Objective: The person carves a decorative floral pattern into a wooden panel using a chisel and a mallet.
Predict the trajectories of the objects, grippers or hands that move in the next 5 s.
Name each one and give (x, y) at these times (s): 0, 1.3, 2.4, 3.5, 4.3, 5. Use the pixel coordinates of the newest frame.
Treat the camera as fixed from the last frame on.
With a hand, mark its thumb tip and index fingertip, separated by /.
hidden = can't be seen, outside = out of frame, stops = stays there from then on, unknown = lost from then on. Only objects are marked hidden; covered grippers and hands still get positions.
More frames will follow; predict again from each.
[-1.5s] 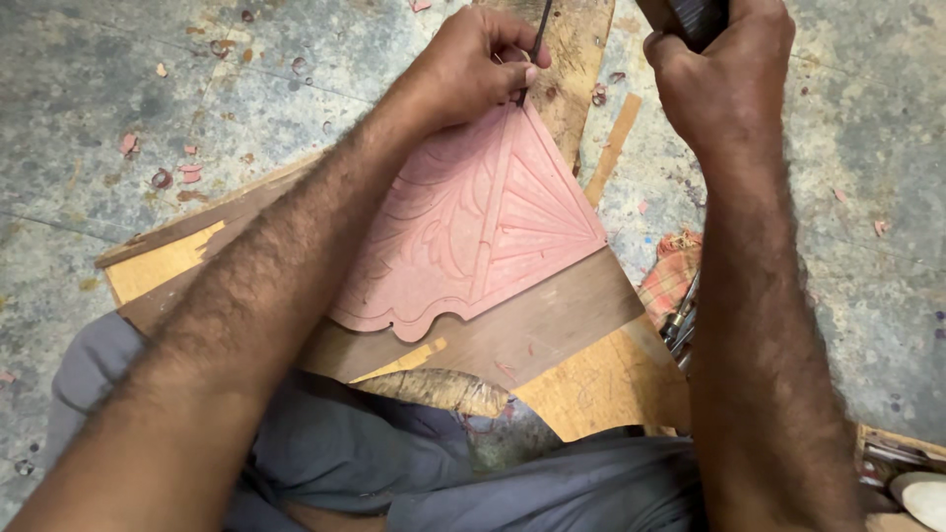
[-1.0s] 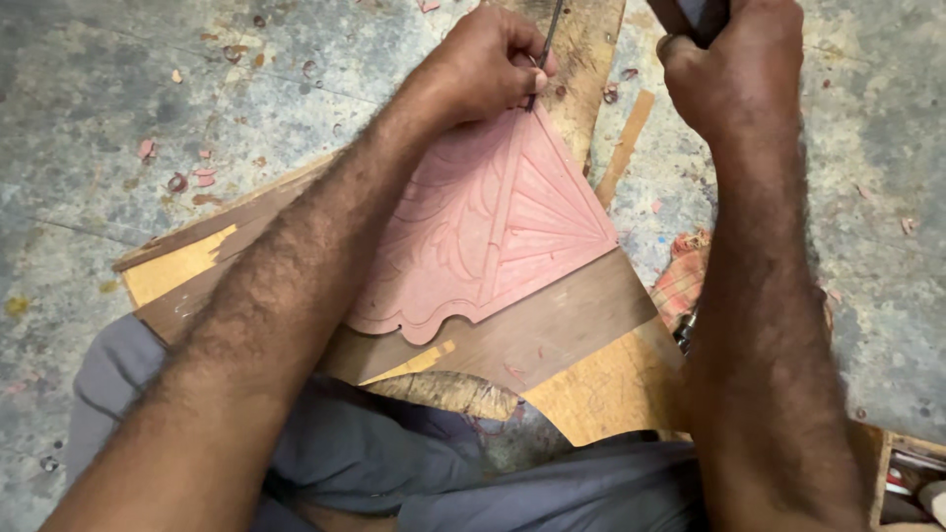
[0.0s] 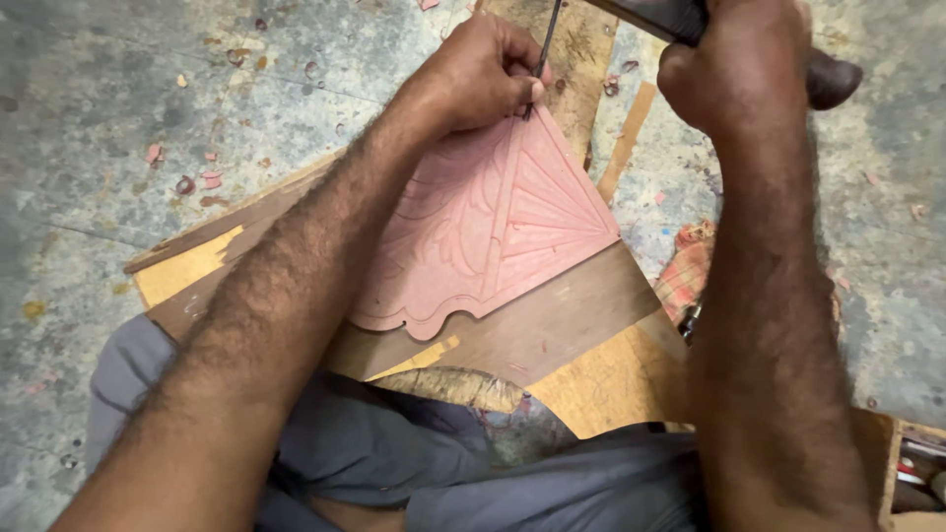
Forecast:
thin metal chisel: (544, 55) (541, 69) (537, 76) (533, 106) (526, 351) (477, 239)
dark wooden mallet: (702, 30) (691, 33) (699, 52) (675, 84) (658, 198) (655, 212)
pink carved panel on backing board: (454, 226) (454, 226) (454, 226) (454, 226) (482, 210) (527, 158)
left hand: (533, 88)/(541, 85) (535, 99)/(538, 103) (532, 111)/(534, 110) (529, 120)/(532, 117) (532, 365)/(544, 389) (488, 257)/(497, 262)
right hand: (686, 48)/outside (675, 54)/(689, 3) (681, 72)/outside (673, 114)/(655, 39) (634, 214)/(650, 200) (636, 236)/(652, 215)

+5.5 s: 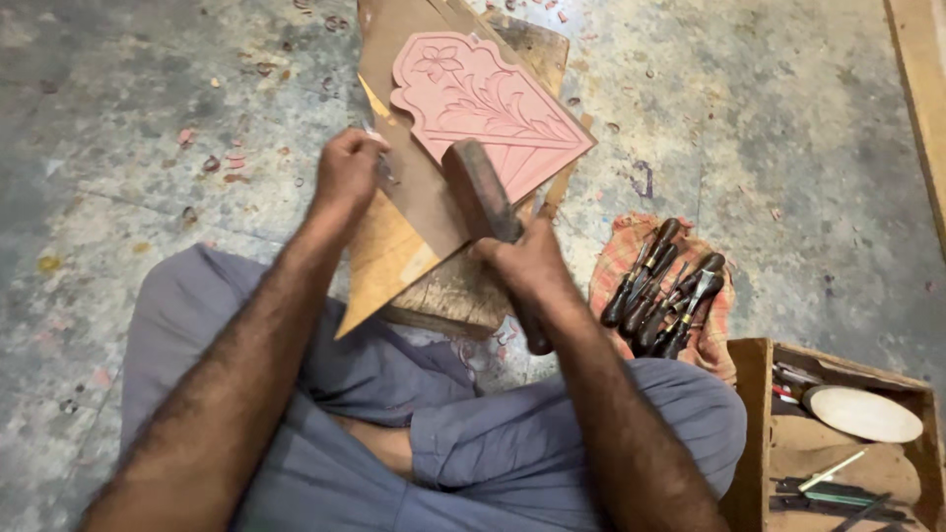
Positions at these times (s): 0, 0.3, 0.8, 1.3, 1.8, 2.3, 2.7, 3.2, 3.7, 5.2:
thin metal chisel: (377, 151) (337, 131) (304, 132) (447, 184) (443, 183) (452, 190) (456, 194) (462, 203) (499, 220) (334, 130)
dark wooden mallet: (500, 233) (614, 153) (600, 204) (585, 130) (561, 123) (504, 126) (502, 129) (513, 137) (646, 131) (610, 227)
pink carved panel on backing board: (485, 115) (466, 122) (449, 155) (445, 156) (445, 156) (445, 156) (445, 156) (445, 156) (445, 156) (488, 170)
left hand: (377, 140)/(387, 146) (350, 144)/(350, 164) (314, 139)/(317, 156) (468, 196)/(459, 183) (462, 195)/(454, 186) (469, 197)/(459, 190) (472, 198)/(463, 195) (476, 207)/(463, 202) (498, 228)/(489, 228) (339, 126)/(344, 158)
right hand: (482, 251)/(492, 232) (585, 174)/(596, 158) (587, 231)/(596, 212) (600, 156)/(579, 107) (575, 142)/(552, 121) (538, 136)/(493, 115) (537, 138)/(488, 109) (537, 137)/(491, 100) (628, 157)/(636, 104) (588, 248)/(603, 236)

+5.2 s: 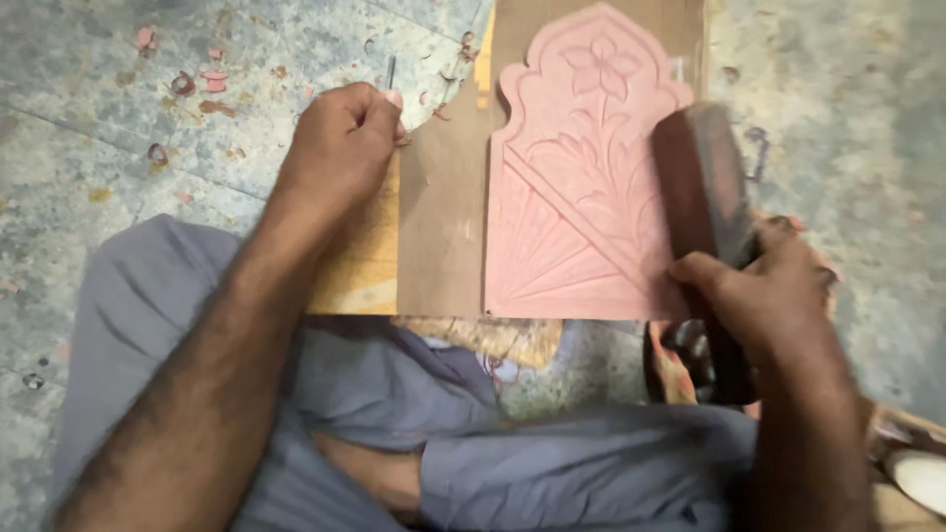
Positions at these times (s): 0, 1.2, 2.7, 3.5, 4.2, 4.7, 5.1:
thin metal chisel: (392, 98) (390, 135) (522, 127) (532, 118) (527, 125) (529, 128) (525, 133)
dark wooden mallet: (717, 244) (726, 267) (729, 142) (713, 137) (707, 143) (707, 144) (694, 146)
pink carved panel on backing board: (591, 180) (598, 273) (575, 230) stops
left hand: (399, 95)/(401, 133) (393, 131)/(386, 152) (508, 155)/(524, 140) (511, 155)/(521, 143) (505, 156)/(517, 152) (512, 165)/(516, 159) (510, 167)/(516, 162)
right hand: (685, 268)/(703, 250) (689, 279)/(706, 272) (687, 165)/(726, 100) (673, 159)/(714, 83) (671, 163)/(709, 86) (663, 163)/(701, 88) (666, 170)/(702, 88)

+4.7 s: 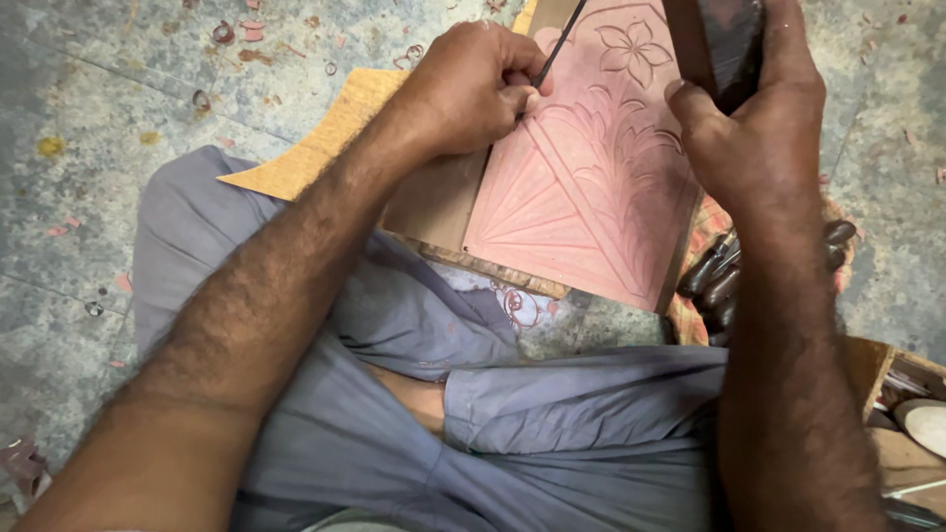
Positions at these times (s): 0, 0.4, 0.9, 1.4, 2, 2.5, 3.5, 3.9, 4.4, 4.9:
thin metal chisel: (550, 62) (546, 68) (545, 76) (547, 82) (544, 90) (544, 96) (541, 107) (543, 111) (538, 118) (537, 122)
dark wooden mallet: (727, 66) (714, 70) (720, 73) (717, 81) (694, 100) (695, 105) (694, 107) (686, 114) (681, 118) (680, 122)
left hand: (533, 100)/(537, 95) (530, 103)/(537, 98) (527, 111)/(535, 106) (530, 119)/(531, 110) (525, 125)/(530, 118) (522, 129)/(533, 123) (519, 137)/(528, 133) (519, 139)/(528, 136) (521, 144)/(531, 140) (522, 148)/(532, 141)
right hand: (683, 91)/(723, 5) (686, 99)/(725, 6) (689, 100)/(724, 15) (684, 111)/(716, 27) (685, 126)/(702, 36) (679, 130)/(700, 50) (667, 138)/(693, 64) (677, 144)/(691, 75) (673, 145)/(688, 75) (663, 152)/(685, 76)

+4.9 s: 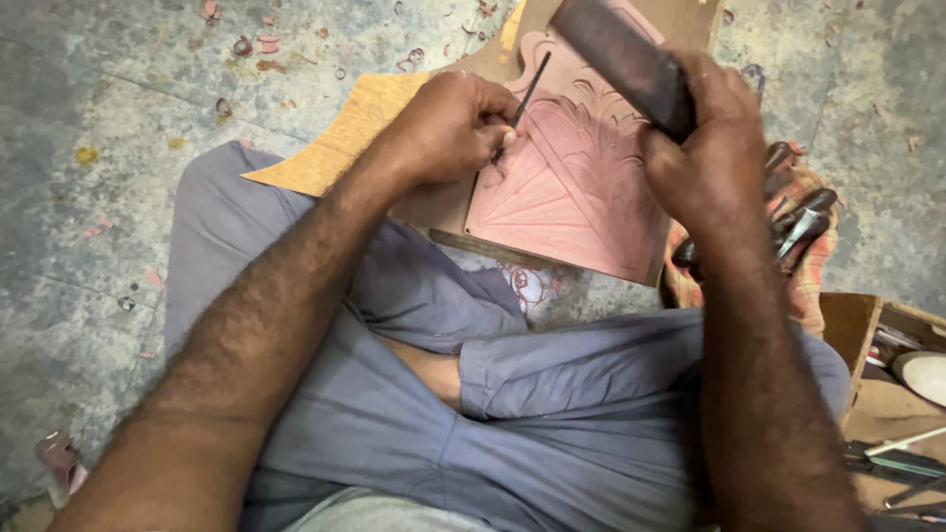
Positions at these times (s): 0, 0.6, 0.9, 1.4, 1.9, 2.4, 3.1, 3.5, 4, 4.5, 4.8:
thin metal chisel: (523, 106) (522, 113) (518, 119) (517, 121) (519, 122) (518, 127) (519, 134) (516, 142) (515, 147) (516, 150) (517, 140)
dark wooden mallet: (668, 98) (664, 104) (661, 113) (666, 105) (669, 98) (667, 100) (663, 106) (653, 126) (652, 131) (654, 137) (648, 131)
left hand: (508, 133)/(519, 126) (506, 139)/(513, 134) (504, 143)/(512, 138) (505, 147)/(515, 143) (507, 149)/(514, 146) (506, 154)/(515, 152) (510, 161)/(511, 157) (505, 166)/(508, 162) (509, 172)/(512, 164) (506, 177)/(511, 172) (509, 169)/(512, 163)
right hand: (652, 130)/(671, 49) (640, 136)/(670, 58) (652, 145)/(660, 67) (648, 138)/(667, 57) (649, 140)/(669, 64) (642, 139)/(661, 71) (640, 147)/(662, 73) (645, 156)/(654, 79) (636, 166)/(650, 88) (635, 168)/(654, 92) (629, 163)/(647, 90)

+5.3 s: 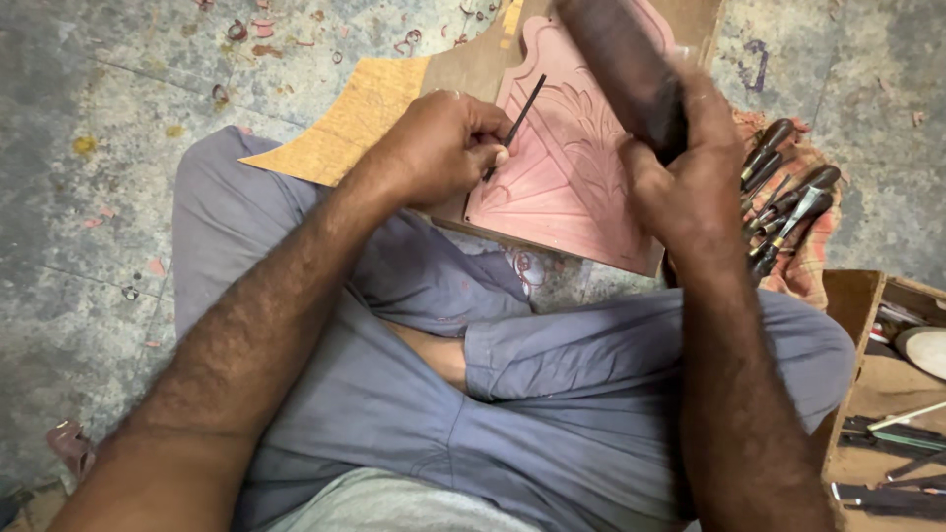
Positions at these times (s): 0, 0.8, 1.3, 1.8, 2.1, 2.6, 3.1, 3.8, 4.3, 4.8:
thin metal chisel: (516, 127) (516, 136) (513, 141) (512, 144) (507, 149) (501, 157) (495, 171) hidden hidden (394, 31)
dark wooden mallet: (656, 112) (651, 109) (641, 109) (640, 115) (627, 128) (627, 135) (642, 128) (784, 95) (787, 98) (793, 127)
pink carved panel on backing board: (582, 139) (582, 139) (582, 139) (582, 139) (582, 139) (582, 139) (582, 139) (594, 129) (606, 107) (605, 116)
left hand: (503, 156)/(510, 145) (502, 165)/(504, 157) (499, 170)/(503, 162) (501, 175)/(500, 167) (496, 176)/(497, 171) (492, 182)/(495, 186) (494, 195)/(493, 198) (525, 299)/(527, 280) (458, 127)/(466, 151) (400, 45)/(394, 57)
right hand: (630, 152)/(657, 71) (619, 147)/(650, 64) (613, 150)/(636, 68) (614, 153)/(635, 71) (624, 153)/(638, 74) (623, 164)/(623, 86) (637, 167)/(636, 91) (746, 118)/(771, 94) (761, 113)/(781, 97) (753, 145)/(772, 129)

